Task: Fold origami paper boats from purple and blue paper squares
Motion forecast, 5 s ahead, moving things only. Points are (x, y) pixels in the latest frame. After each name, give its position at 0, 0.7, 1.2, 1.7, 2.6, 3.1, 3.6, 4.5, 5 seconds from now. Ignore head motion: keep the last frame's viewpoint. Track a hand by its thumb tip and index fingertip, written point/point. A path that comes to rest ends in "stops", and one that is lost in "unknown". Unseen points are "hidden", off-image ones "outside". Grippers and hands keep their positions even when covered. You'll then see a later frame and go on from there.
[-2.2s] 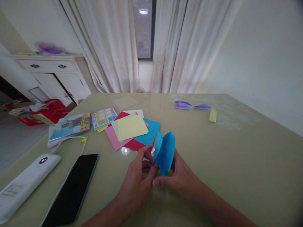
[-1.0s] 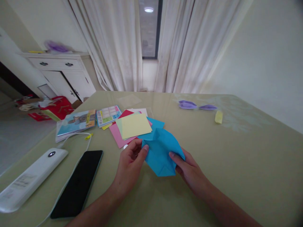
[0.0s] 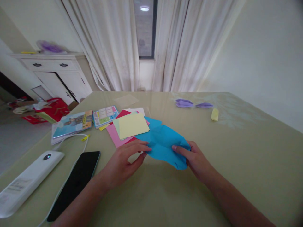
blue folded origami paper: (165, 146) (171, 153) (173, 155) (172, 155) (162, 142) (163, 141) (161, 148) (164, 149) (165, 151)
left hand: (144, 153)/(152, 148) (153, 162)/(154, 153) (154, 162)/(156, 161) (149, 161)/(156, 159) (147, 154)/(152, 151) (146, 152)/(150, 145) (143, 157)/(151, 156) (146, 163)/(150, 150) (149, 159)/(151, 154)
right hand: (170, 146)/(172, 148) (176, 145)/(175, 147) (178, 147)/(178, 148) (178, 147)/(178, 146) (182, 139)/(175, 136) (174, 150)/(178, 145) (178, 147)/(178, 152) (181, 150)/(181, 155) (182, 148)/(181, 155)

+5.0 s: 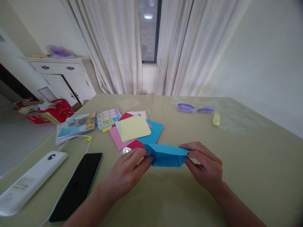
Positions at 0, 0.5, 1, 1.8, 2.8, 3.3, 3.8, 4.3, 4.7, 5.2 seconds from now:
blue folded origami paper: (167, 155) (164, 153) (164, 157) (162, 155) (164, 154) (163, 154) (165, 150) (162, 147) (163, 148) (161, 145)
left hand: (151, 162)/(153, 158) (149, 158)/(151, 157) (150, 161)/(150, 162) (143, 158)/(146, 160) (149, 157)/(152, 159) (148, 161)/(153, 160) (150, 156)/(151, 153) (149, 154)/(149, 155) (150, 154)/(151, 153) (145, 149)/(150, 151)
right hand: (184, 152)/(183, 159) (181, 155)/(181, 160) (179, 156)/(180, 161) (178, 154)/(178, 160) (179, 152)/(179, 157) (179, 152)/(179, 157) (181, 149)/(180, 154) (179, 149)/(180, 154) (179, 150)/(180, 155) (176, 152)/(177, 155)

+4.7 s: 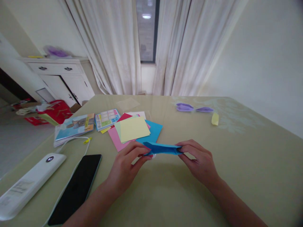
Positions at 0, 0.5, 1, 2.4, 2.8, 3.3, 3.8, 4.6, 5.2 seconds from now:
blue folded origami paper: (162, 149) (160, 145) (161, 149) (159, 151) (162, 152) (165, 155) (166, 153) (165, 151) (163, 152)
left hand: (149, 155)/(150, 154) (144, 150)/(149, 152) (145, 150)/(146, 154) (148, 154)/(148, 151) (154, 160)/(152, 154) (150, 160)/(151, 156) (147, 161)/(150, 159) (148, 156)/(152, 154) (151, 161)/(155, 155)
right hand: (178, 150)/(179, 155) (175, 152)/(176, 155) (175, 155)/(176, 153) (171, 153)/(169, 157) (173, 151)/(173, 154) (174, 156)/(170, 159) (175, 156)/(171, 154) (174, 152)/(170, 155) (174, 151)/(168, 152)

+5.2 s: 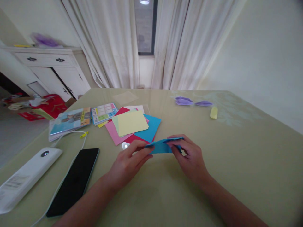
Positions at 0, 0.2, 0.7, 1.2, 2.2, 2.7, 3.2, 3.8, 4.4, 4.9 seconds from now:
blue folded origami paper: (161, 146) (161, 143) (158, 136) (158, 139) (157, 143) (158, 145) (156, 144) (159, 145) (156, 146) (156, 143)
left hand: (149, 154)/(153, 148) (147, 152)/(152, 146) (144, 145)/(146, 141) (144, 147)/(146, 145) (146, 150)/(150, 146) (142, 153)/(149, 148) (141, 152)/(146, 147) (144, 154)/(149, 150) (151, 154)/(154, 149) (149, 151)/(148, 152)
right hand: (172, 145)/(166, 145) (169, 146)/(165, 142) (172, 151)/(176, 136) (173, 149)/(175, 142) (169, 151)/(166, 142) (170, 152)/(164, 147) (169, 153)/(167, 151) (171, 151)/(164, 150) (169, 152)/(164, 152) (168, 150)/(166, 150)

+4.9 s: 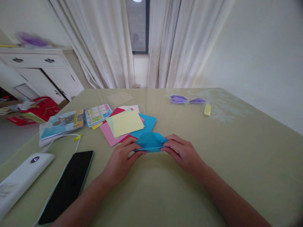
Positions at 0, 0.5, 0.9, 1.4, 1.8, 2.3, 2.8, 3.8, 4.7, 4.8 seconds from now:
blue folded origami paper: (151, 143) (153, 142) (153, 143) (154, 143) (154, 141) (156, 142) (149, 144) (151, 169) (163, 165) (163, 165)
left hand: (145, 150)/(144, 151) (145, 150)/(142, 149) (143, 150)/(143, 151) (141, 146)/(141, 150) (139, 144)/(142, 144) (141, 146)/(142, 144) (142, 148)/(145, 142) (151, 152)/(154, 148) (150, 154)/(152, 148) (149, 153)/(151, 149)
right hand: (163, 148)/(161, 148) (164, 145)/(162, 148) (164, 144)/(165, 150) (166, 143)/(169, 152) (168, 143)/(164, 142) (169, 136)/(169, 134) (163, 144)/(160, 137) (159, 147)/(158, 138) (158, 150)/(153, 150) (158, 150)/(153, 150)

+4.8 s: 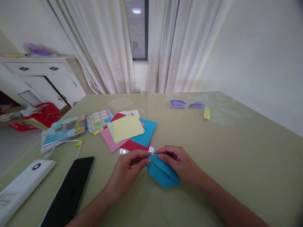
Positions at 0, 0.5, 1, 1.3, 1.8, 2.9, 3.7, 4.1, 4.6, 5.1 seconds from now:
blue folded origami paper: (163, 171) (162, 171) (164, 172) (166, 172) (165, 174) (166, 175) (173, 181) (163, 163) (163, 164) (162, 152)
left hand: (150, 159)/(152, 154) (150, 159)/(151, 157) (147, 152)/(147, 156) (151, 157)/(153, 154) (154, 161)/(155, 166) (157, 163)/(156, 166) (152, 173)/(159, 170) (151, 166)/(153, 166) (152, 163)/(151, 164) (152, 160)/(152, 161)
right hand: (158, 155)/(153, 155) (158, 155)/(154, 157) (159, 153)/(155, 156) (161, 153)/(157, 157) (159, 155)/(157, 158) (157, 157)/(158, 161) (156, 161)/(158, 166) (163, 157)/(165, 151) (174, 175)/(168, 172) (174, 161)/(167, 158)

